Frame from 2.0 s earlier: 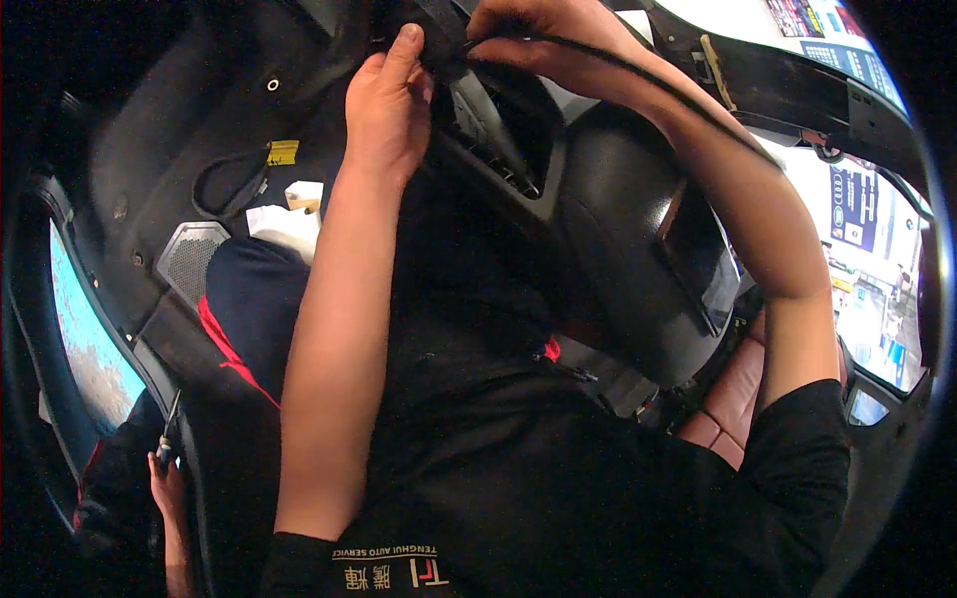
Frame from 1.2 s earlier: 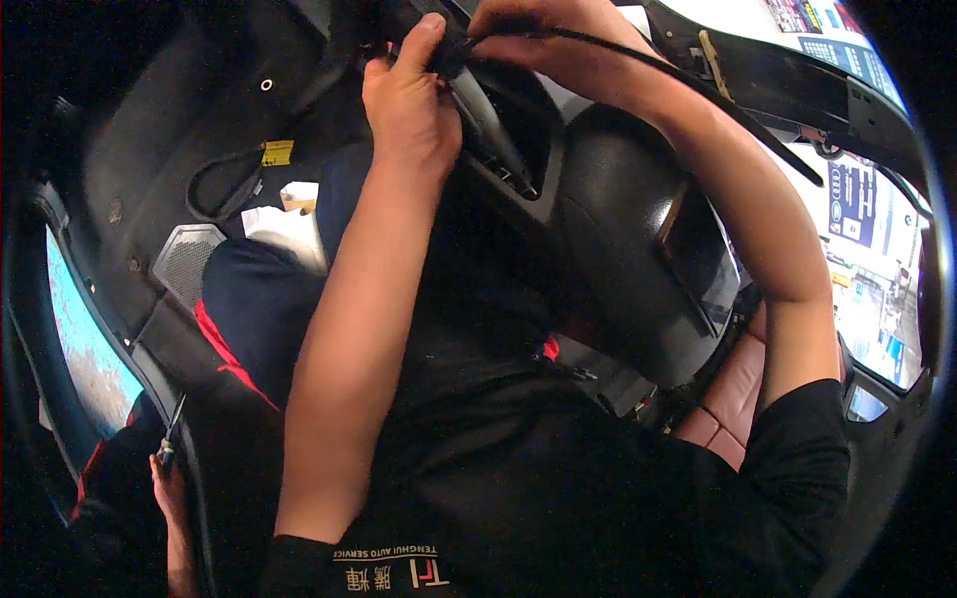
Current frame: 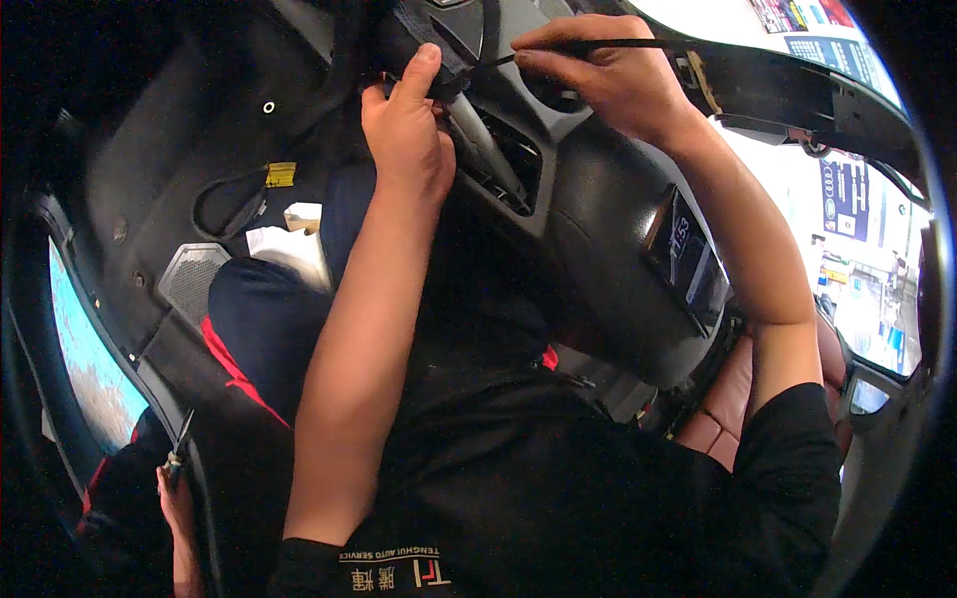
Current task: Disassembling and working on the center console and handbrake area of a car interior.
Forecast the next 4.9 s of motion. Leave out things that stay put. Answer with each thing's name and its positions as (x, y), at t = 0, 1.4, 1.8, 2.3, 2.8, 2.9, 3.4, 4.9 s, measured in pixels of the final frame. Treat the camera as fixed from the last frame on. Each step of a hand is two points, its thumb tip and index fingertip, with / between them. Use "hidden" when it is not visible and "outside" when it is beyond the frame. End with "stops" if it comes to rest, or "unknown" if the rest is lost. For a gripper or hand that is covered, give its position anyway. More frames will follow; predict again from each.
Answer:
black zip tie: (613, 43) (524, 35) (378, 191) (484, 45) (655, 151) (676, 170) (544, 3) (337, 208)
black leather handbrake boot: (416, 37) (408, 36) (391, 32) (408, 49) (409, 55) (412, 57) (419, 48) (336, 41)
left hand: (423, 51)/(418, 57) (428, 58)/(410, 62) (420, 66)/(408, 66) (397, 84)/(399, 74) (434, 105)/(418, 95) (430, 105)/(421, 101) (479, 89)/(459, 101) (419, 117)/(414, 101)
right hand: (528, 62)/(519, 45) (543, 16)/(559, 25) (451, 115)/(457, 99) (507, 16)/(518, 23) (469, 74)/(471, 65) (469, 79)/(472, 66) (465, 46)/(502, 72) (541, 75)/(527, 51)

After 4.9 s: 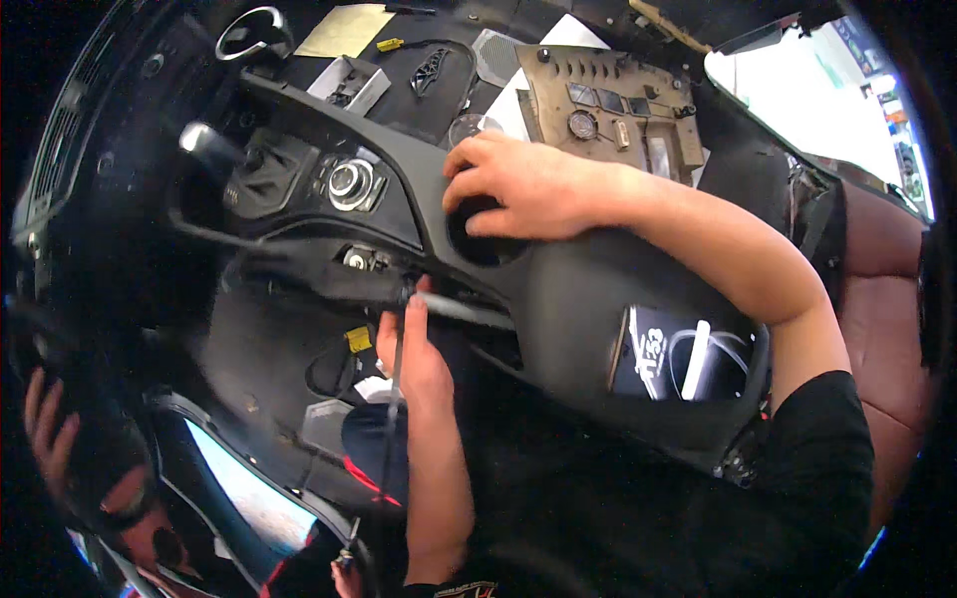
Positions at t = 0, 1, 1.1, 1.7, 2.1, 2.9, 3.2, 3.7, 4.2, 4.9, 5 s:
black zip tie: (393, 396) (417, 411) (418, 418) (408, 201) (419, 247) (430, 247) (435, 248) hidden hidden hidden (418, 205)
black leather handbrake boot: (321, 275) (312, 298) (312, 302) (349, 264) (362, 246) (352, 250) (362, 258) (321, 265) (324, 263) (313, 245) (308, 244)
left hand: (417, 298)/(410, 279) (388, 332)/(401, 297) (389, 331)/(403, 296) (412, 260)/(415, 275) (408, 250)/(416, 259) (417, 266)/(423, 253) (416, 303)/(397, 290) (410, 272)/(404, 269) (361, 317)/(333, 306) (332, 282)/(319, 264) (335, 281)/(317, 264)
right hand: (479, 226)/(458, 201) (492, 241)/(462, 211) (490, 240)/(459, 209) (452, 309)/(460, 272) (419, 261)/(448, 235) (387, 276)/(423, 274) (457, 239)/(494, 218) (370, 299)/(392, 300) (707, 242)/(711, 201) (723, 245)/(714, 232) (722, 241)/(714, 227)

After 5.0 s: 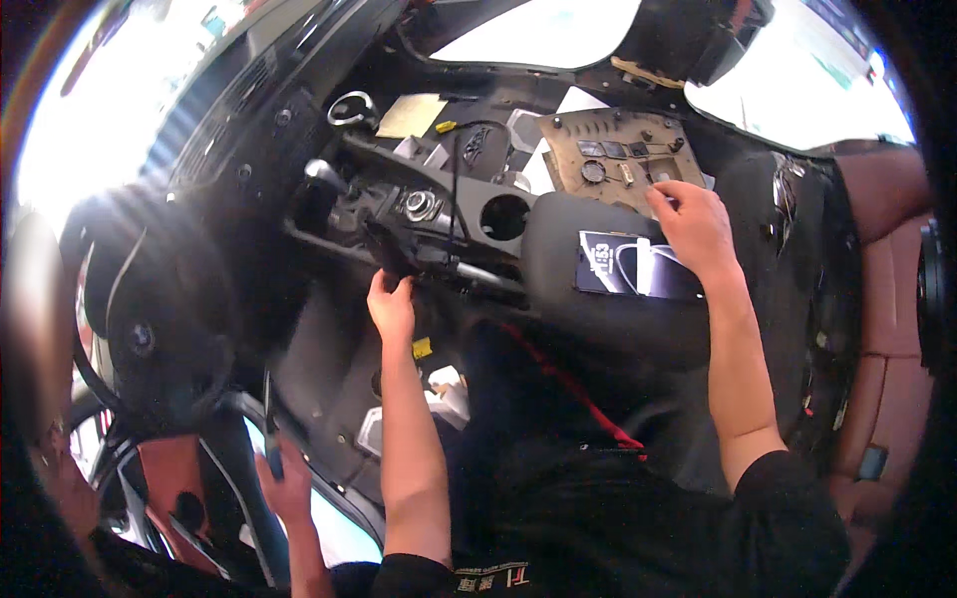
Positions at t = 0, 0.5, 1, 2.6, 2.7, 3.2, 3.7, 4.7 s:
left hand: (408, 277)/(396, 266) (428, 334)/(407, 324) (456, 335)/(438, 339) (402, 289)/(404, 267) (429, 283)/(421, 258) (438, 299)/(423, 286) (445, 366)/(443, 360) (447, 366)/(445, 361)

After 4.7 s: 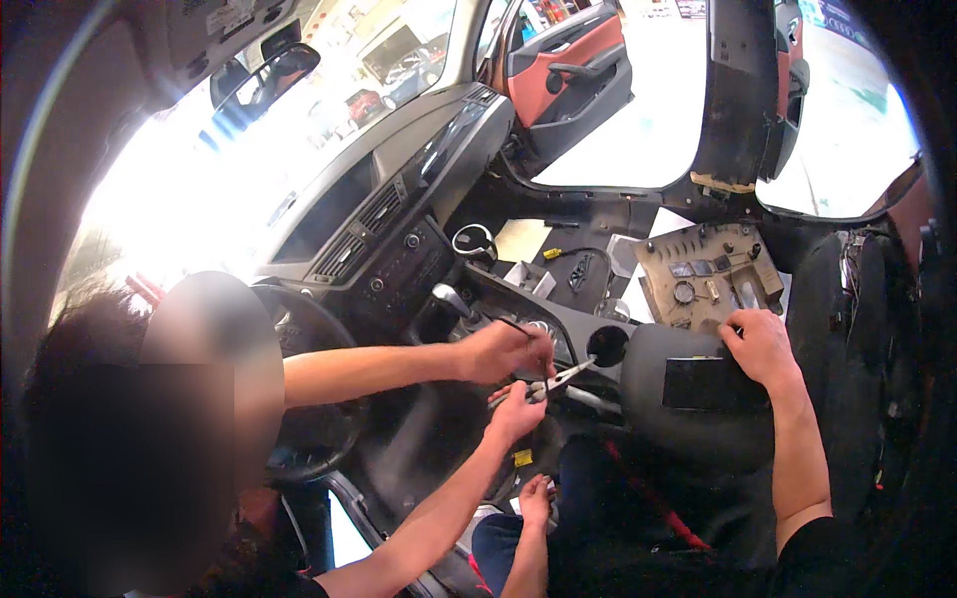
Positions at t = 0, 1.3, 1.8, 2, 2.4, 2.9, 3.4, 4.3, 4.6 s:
black leather handbrake boot: hidden (551, 378) (545, 383) (566, 389) (580, 400) (573, 382) (532, 368) (564, 348) (578, 342)
left hand: (546, 477)/(544, 474) (528, 405)/(528, 389) (549, 408)/(547, 392) (567, 417)/(554, 397) (556, 407)/(534, 392) (561, 400)/(553, 385) (546, 403)/(538, 397) (588, 384)/(578, 371) (570, 390)/(575, 376)
right hand: (726, 328)/(733, 331) (734, 326)/(740, 325) (576, 410)/(543, 391) (612, 409)/(592, 402) (629, 443)/(612, 420) (600, 409)/(569, 397) (532, 351)/(516, 344) (548, 343)/(538, 328) (564, 310)/(560, 295)

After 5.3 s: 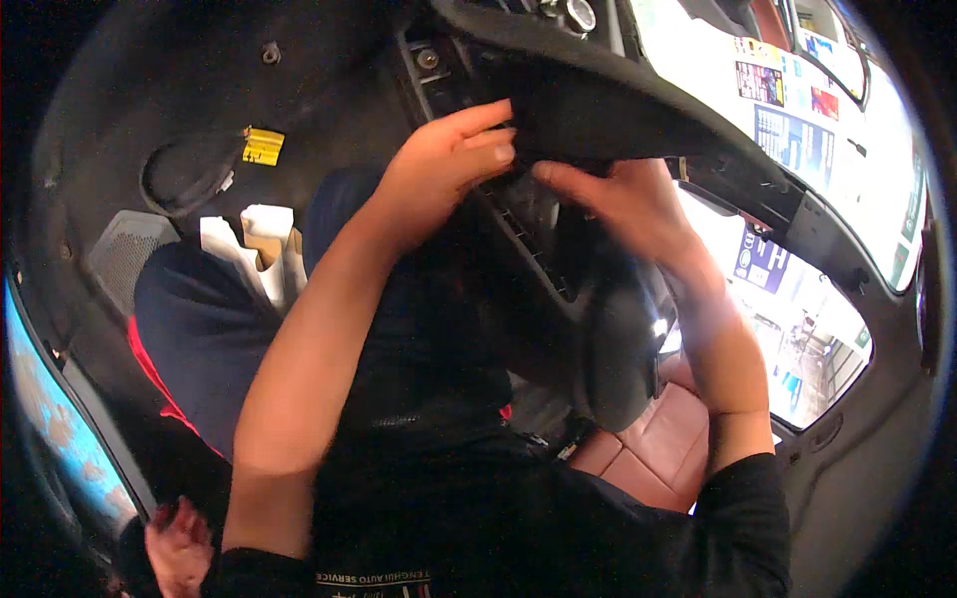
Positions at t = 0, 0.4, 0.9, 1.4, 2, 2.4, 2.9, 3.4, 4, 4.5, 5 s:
black leather handbrake boot: (598, 105) (594, 110) (568, 119) (537, 121) (502, 179) (517, 184) (502, 175) (506, 172) (531, 215) (544, 237) (542, 231)
left hand: (518, 162)/(525, 134) (561, 144)/(552, 103) (460, 42)/(535, 86) (431, 37)/(395, 25) (429, 112)/(398, 114) (432, 176)/(473, 110) (492, 214)/(482, 137) (511, 205)/(483, 123) (566, 164)/(532, 120) (554, 175)/(521, 140) (536, 153)/(515, 114)
right hand: (544, 173)/(549, 132) (534, 175)/(537, 146) (503, 175)/(509, 127) (622, 251)/(656, 167) (554, 318)/(568, 243) (557, 305)/(566, 260) (549, 227)/(561, 165) (550, 189)/(564, 195) (547, 224)/(555, 224) (648, 238)/(646, 226) (639, 248)/(642, 233)

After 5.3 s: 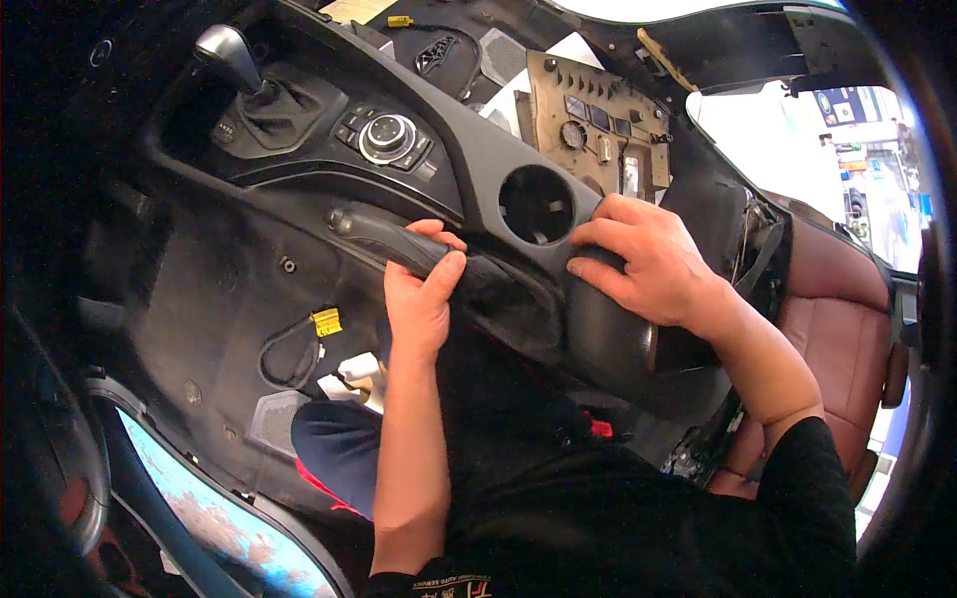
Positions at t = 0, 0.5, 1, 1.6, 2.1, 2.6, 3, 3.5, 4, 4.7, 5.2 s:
black leather handbrake boot: (501, 299) (510, 301) (510, 297) (469, 273) (485, 281) (412, 249) (399, 280) (372, 202) (350, 217) (364, 220) (371, 220)
left hand: (458, 257)/(432, 220) (458, 242)/(427, 231) (466, 237)/(432, 222) (507, 285)/(417, 246) (455, 296)/(450, 277) (359, 258)/(353, 249) (346, 283)/(304, 274) (366, 217)/(370, 202) (427, 272)/(427, 273) (426, 268)/(432, 264) (437, 271)/(431, 230)
right hand: (584, 268)/(587, 243) (581, 269)/(586, 241) (584, 264)/(588, 239) (484, 268)/(501, 235) (573, 349)/(550, 312) (453, 249)/(431, 215) (361, 242)/(341, 230) (424, 129)/(388, 85) (466, 252)/(467, 240) (456, 264)/(478, 230) (469, 259)/(480, 230)

